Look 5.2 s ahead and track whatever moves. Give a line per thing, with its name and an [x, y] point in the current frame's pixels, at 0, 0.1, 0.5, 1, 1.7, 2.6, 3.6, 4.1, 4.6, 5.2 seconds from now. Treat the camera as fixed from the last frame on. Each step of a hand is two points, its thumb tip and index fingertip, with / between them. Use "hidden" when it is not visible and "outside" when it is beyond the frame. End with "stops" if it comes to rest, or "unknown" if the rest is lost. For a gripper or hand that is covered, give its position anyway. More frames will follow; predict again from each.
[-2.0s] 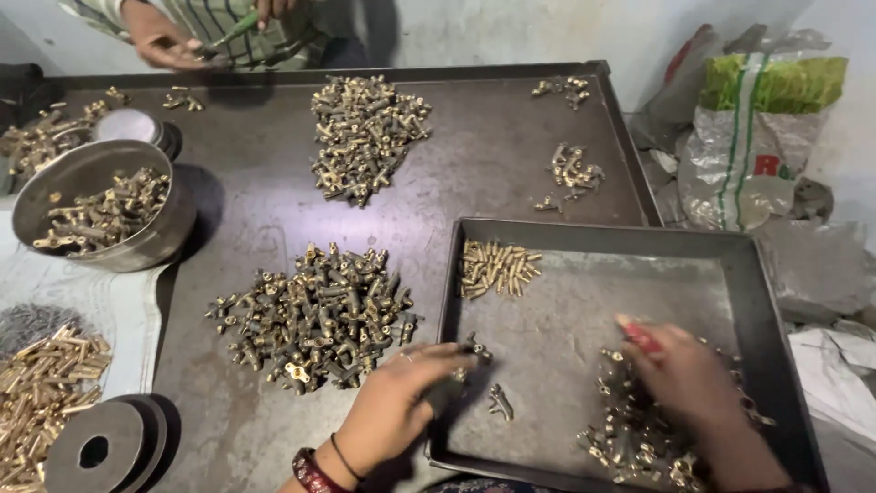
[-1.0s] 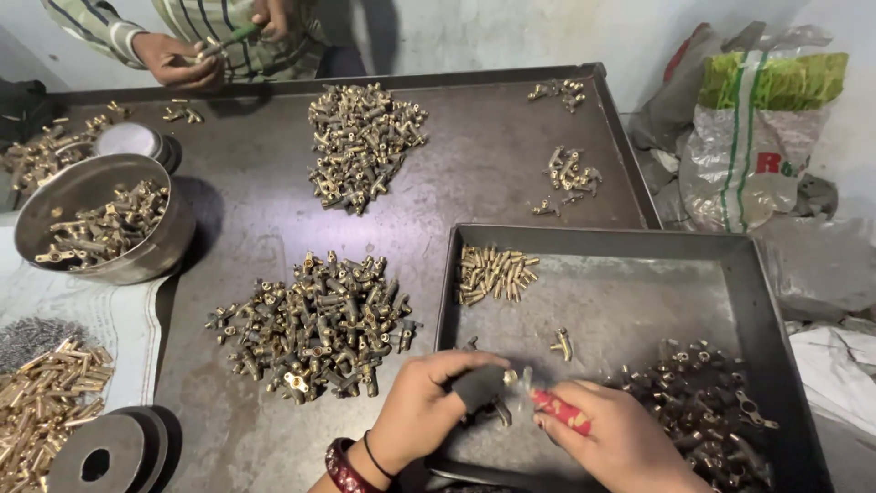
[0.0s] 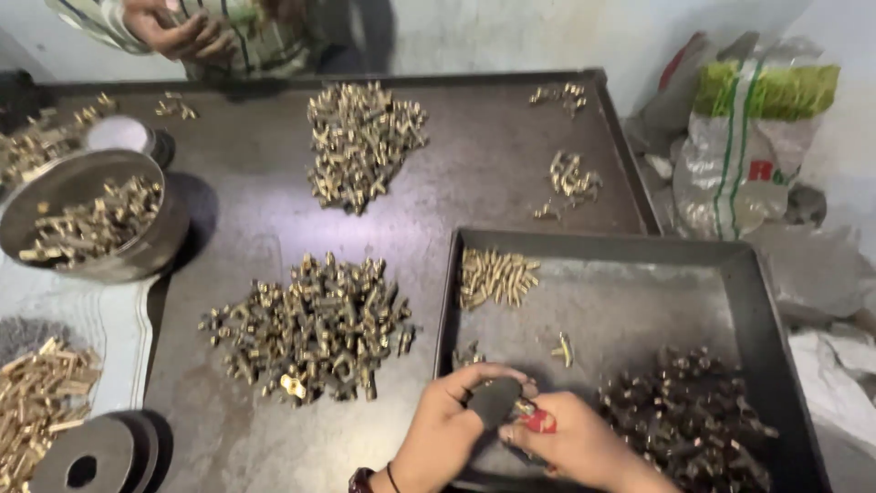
red-handled screwdriver: [539, 420] [548, 407] [569, 339] [546, 403] [527, 418] [596, 402] [674, 357] [672, 353] [558, 420] [536, 452]
small brass fitting: [563, 349] [563, 349] [562, 356] [499, 378] [499, 388] hidden hidden hidden hidden hidden
small brass fitting: hidden hidden hidden hidden hidden hidden hidden hidden [516, 381] [542, 430]
left hand: [506, 397]/[521, 384] [482, 387]/[500, 369] [466, 437]/[480, 408] [478, 387]/[497, 367] [495, 321]/[509, 309] [452, 425]/[468, 399] [508, 409]/[520, 410] [490, 424]/[506, 396] [499, 374]/[512, 350] [562, 381]/[585, 381]
right hand: [508, 435]/[531, 444] [527, 424]/[531, 426] [569, 347]/[573, 340] [525, 411]/[529, 393] [507, 427]/[522, 434] [581, 418]/[573, 391] [684, 376]/[690, 362] [658, 368]/[669, 354] [538, 430]/[536, 413] [514, 487]/[505, 462]

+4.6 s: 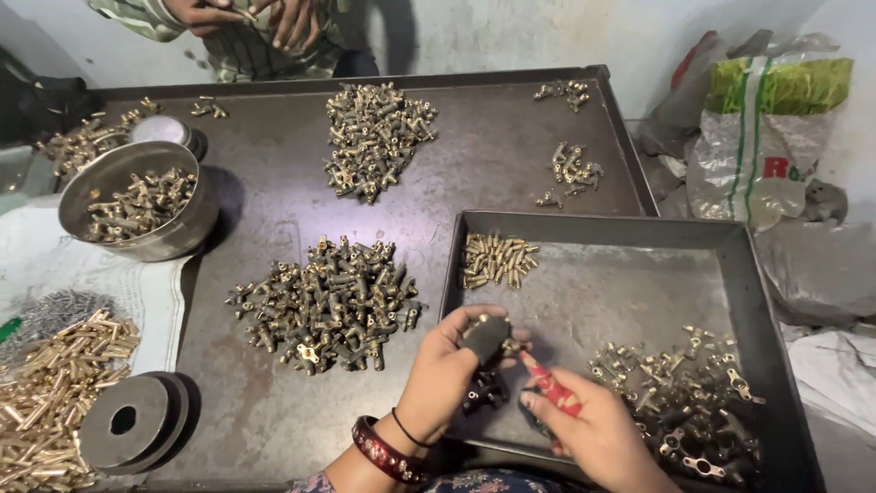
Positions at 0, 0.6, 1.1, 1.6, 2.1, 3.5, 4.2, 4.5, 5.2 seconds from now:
red-handled screwdriver: [553, 389] [530, 415] [549, 403] [688, 330] [613, 314] [507, 386] [674, 326] [676, 338] [668, 334]
small brass fitting: [511, 346] [531, 387] [540, 382] hidden hidden hidden hidden hidden hidden
small brass fitting: hidden hidden hidden hidden [560, 312] [495, 357] hidden hidden hidden
left hand: [494, 339]/[507, 318] [545, 333]/[568, 335] [517, 363]/[539, 352] [463, 391]/[472, 372] [481, 341]/[498, 331] [515, 318]/[543, 302] [452, 380]/[463, 358] [466, 366]/[474, 347] [466, 346]/[480, 327]
right hand: [533, 397]/[533, 383] [507, 446]/[500, 424] [529, 415]/[530, 413] [696, 338]/[703, 333] [592, 324]/[605, 311] [491, 411]/[503, 325] [663, 332]/[677, 330] [684, 353]/[694, 348] [630, 343]/[644, 322]

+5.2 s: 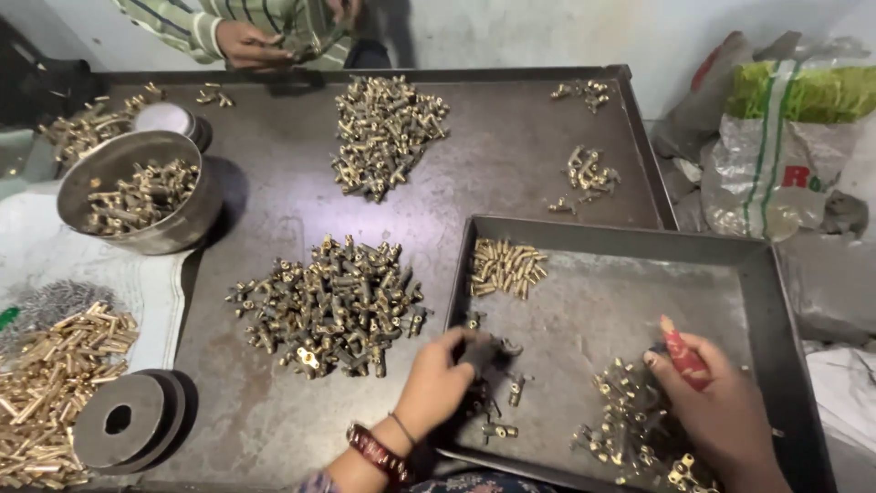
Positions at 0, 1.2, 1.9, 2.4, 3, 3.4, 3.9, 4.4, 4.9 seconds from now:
red-handled screwdriver: [686, 359] [552, 398] [533, 430] [631, 366] [560, 397] [507, 418] [524, 470] [586, 351] [579, 351]
small brass fitting: hidden [524, 354] [522, 405] hidden hidden hidden hidden hidden hidden
small brass fitting: hidden hidden hidden hidden [505, 356] [494, 388] [511, 447] hidden hidden
left hand: [474, 363]/[489, 343] [506, 352]/[522, 334] [542, 367]/[569, 363] [457, 432]/[474, 411] [481, 349]/[496, 340] [504, 328]/[523, 324] [536, 373]/[563, 384] [456, 405]/[464, 392] [476, 359]/[495, 337]
right hand: [645, 366]/[660, 343] [518, 405]/[522, 376] [505, 438]/[505, 420] [643, 373]/[642, 363] [536, 402]/[536, 396] [492, 434]/[494, 400] [501, 434]/[501, 426] [588, 356]/[587, 341] [575, 362]/[578, 350]

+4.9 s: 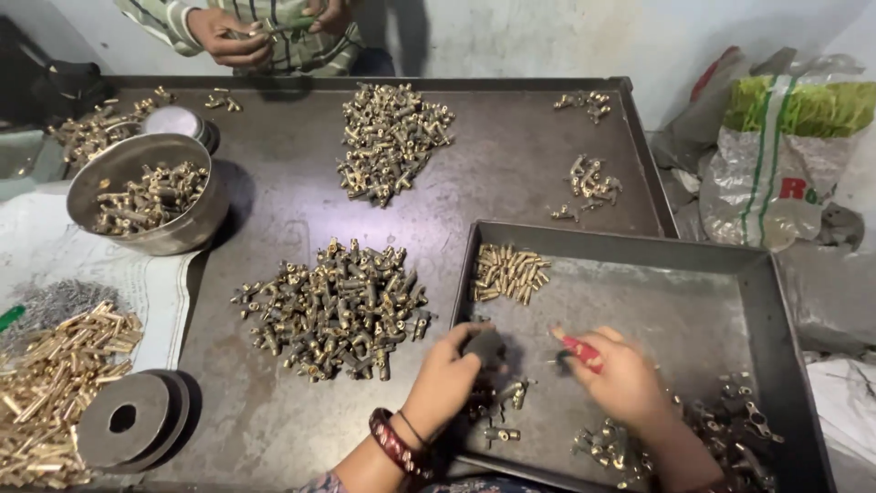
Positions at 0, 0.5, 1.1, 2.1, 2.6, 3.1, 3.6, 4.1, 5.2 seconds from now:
red-handled screwdriver: [582, 352] [542, 405] [529, 408] [550, 293] [543, 277] [543, 347] [536, 331] [527, 335] hidden
left hand: [480, 359]/[499, 337] [502, 352]/[516, 349] [517, 345]/[541, 331] [482, 380]/[494, 351] [484, 375]/[493, 336] [479, 376]/[493, 345] [468, 377]/[482, 342] [480, 357]/[484, 341] [404, 367]/[418, 350]
right hand: [578, 363]/[581, 351] [515, 420]/[513, 417] [506, 421]/[507, 398] [545, 309]/[551, 300] [539, 291]/[541, 276] [530, 344]/[525, 345] [515, 332]/[515, 325] [510, 338]/[509, 327] [514, 399]/[510, 385]

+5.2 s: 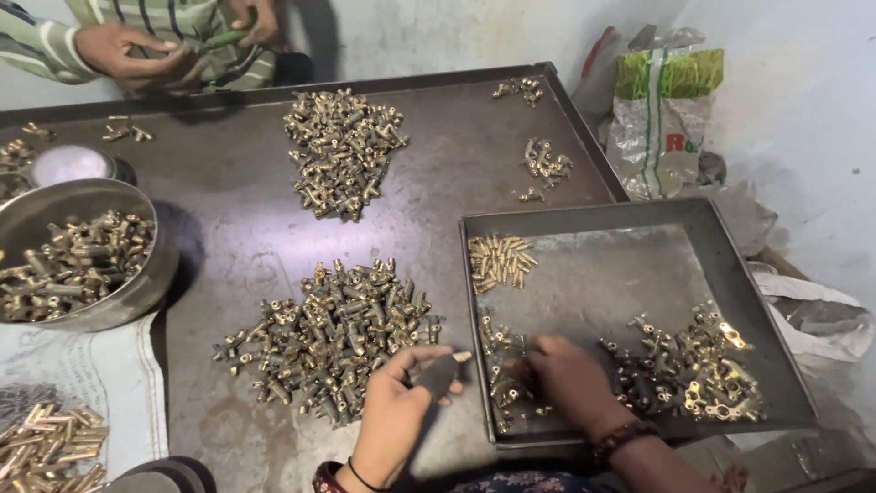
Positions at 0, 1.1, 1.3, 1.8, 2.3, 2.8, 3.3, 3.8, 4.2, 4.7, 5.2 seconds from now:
red-handled screwdriver: hidden [536, 286] [522, 274] [517, 333] [510, 404] [570, 353] [550, 380] [509, 390] [548, 269] [502, 345] [516, 435]
small brass pin: hidden hidden hidden [483, 334] [473, 334] [463, 334] [500, 359] [462, 386] hidden hidden hidden
left hand: [445, 374]/[453, 354] [383, 356]/[386, 323] [376, 362]/[376, 322] [473, 354]/[474, 325] [471, 389]/[481, 397] [448, 352]/[454, 336] [485, 367]/[492, 354] [433, 392]/[446, 359] [380, 346]/[383, 312] [449, 352]/[458, 336] [466, 418]/[477, 419]
right hand: [537, 375]/[531, 363] [519, 295]/[530, 295] [517, 280]/[528, 278] [501, 332]/[494, 331] [490, 394]/[490, 374] [552, 363]/[562, 355] [529, 380]/[534, 362] [489, 400]/[494, 381] [531, 277]/[543, 273] [490, 335]/[492, 319] [500, 417]/[496, 397]

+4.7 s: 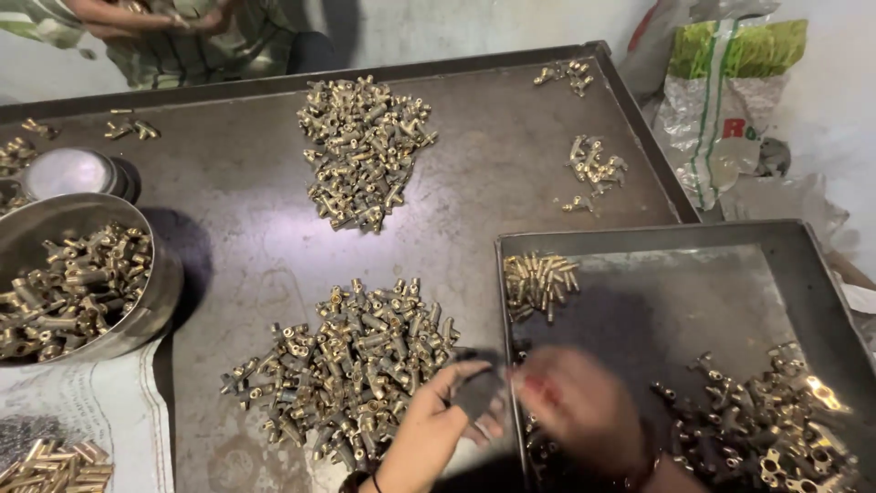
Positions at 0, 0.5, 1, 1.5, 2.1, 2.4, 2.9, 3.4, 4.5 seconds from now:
red-handled screwdriver: [542, 392] outside [553, 377] [587, 413] [583, 427] [565, 426] [588, 289] [581, 379] [530, 345]
small brass pin: hidden hidden [469, 398] [521, 420] [522, 424] hidden hidden hidden hidden
small brass pin: hidden hidden hidden hidden hidden hidden hidden [535, 357] [491, 372]
left hand: [481, 396]/[490, 375] [500, 476]/[511, 476] [456, 412]/[466, 393] [497, 429]/[506, 414] [495, 445]/[504, 426] [476, 436]/[485, 398] [382, 386]/[384, 342] [482, 410]/[486, 373] [472, 385]/[481, 367]
right hand: [528, 378]/[532, 360] [542, 487]/[539, 467] [557, 387]/[555, 367] [556, 431]/[550, 410] [556, 432]/[550, 406] [542, 431]/[534, 406] [576, 295]/[585, 285] [561, 358]/[559, 337] [526, 350]/[536, 340]

